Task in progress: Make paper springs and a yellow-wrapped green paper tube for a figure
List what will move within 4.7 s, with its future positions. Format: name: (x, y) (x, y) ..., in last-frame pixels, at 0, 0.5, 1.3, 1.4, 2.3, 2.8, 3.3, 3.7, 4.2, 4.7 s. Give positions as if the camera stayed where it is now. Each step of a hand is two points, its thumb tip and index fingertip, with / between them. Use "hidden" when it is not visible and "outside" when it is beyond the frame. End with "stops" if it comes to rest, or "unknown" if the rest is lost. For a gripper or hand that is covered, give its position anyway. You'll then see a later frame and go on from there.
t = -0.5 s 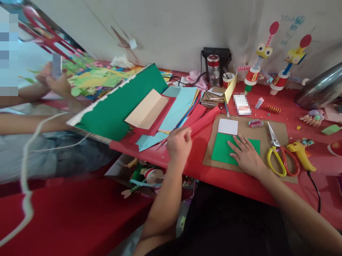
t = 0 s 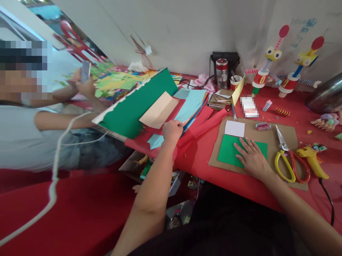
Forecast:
beige paper strip: (159, 111) (160, 111) (178, 124) (193, 135) (243, 156) (240, 158) (239, 159) (240, 159) (240, 159) (239, 164)
left hand: (183, 124)/(183, 126) (174, 119)/(173, 121) (174, 115)/(170, 115) (191, 127)/(190, 126) (219, 147)/(222, 145) (218, 150)/(223, 146) (216, 156)/(222, 149) (228, 160)/(235, 154) (238, 168)/(238, 155) (227, 170)/(240, 162)
right hand: (237, 155)/(233, 145) (236, 155)/(234, 145) (252, 145)/(251, 132) (270, 141)/(267, 126) (266, 167)/(267, 152) (267, 178)/(255, 163) (259, 165)/(253, 163) (253, 166)/(250, 156) (248, 172)/(251, 157) (264, 177)/(252, 168)

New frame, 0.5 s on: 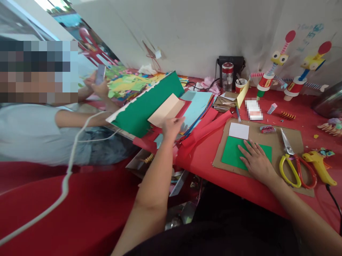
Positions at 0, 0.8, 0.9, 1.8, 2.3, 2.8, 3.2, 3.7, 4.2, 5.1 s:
beige paper strip: (167, 112) (185, 125) (199, 136) (247, 158) (244, 160) (243, 161) (244, 160) (244, 161) (243, 166) (242, 163)
left hand: (180, 120)/(179, 122) (182, 116)/(178, 116) (198, 128)/(196, 127) (223, 148)/(226, 147) (222, 152)/(226, 148) (220, 157)/(226, 150) (232, 162)/(238, 156) (242, 170)/(242, 157) (231, 172)/(243, 164) (228, 170)/(239, 160)
right hand: (240, 157)/(238, 147) (257, 147)/(255, 135) (275, 143)/(272, 129) (270, 170)/(272, 155) (271, 181)/(259, 166) (263, 168)/(257, 165) (257, 169)/(254, 159) (252, 175)/(255, 159) (268, 180)/(256, 171) (265, 185)/(261, 175)

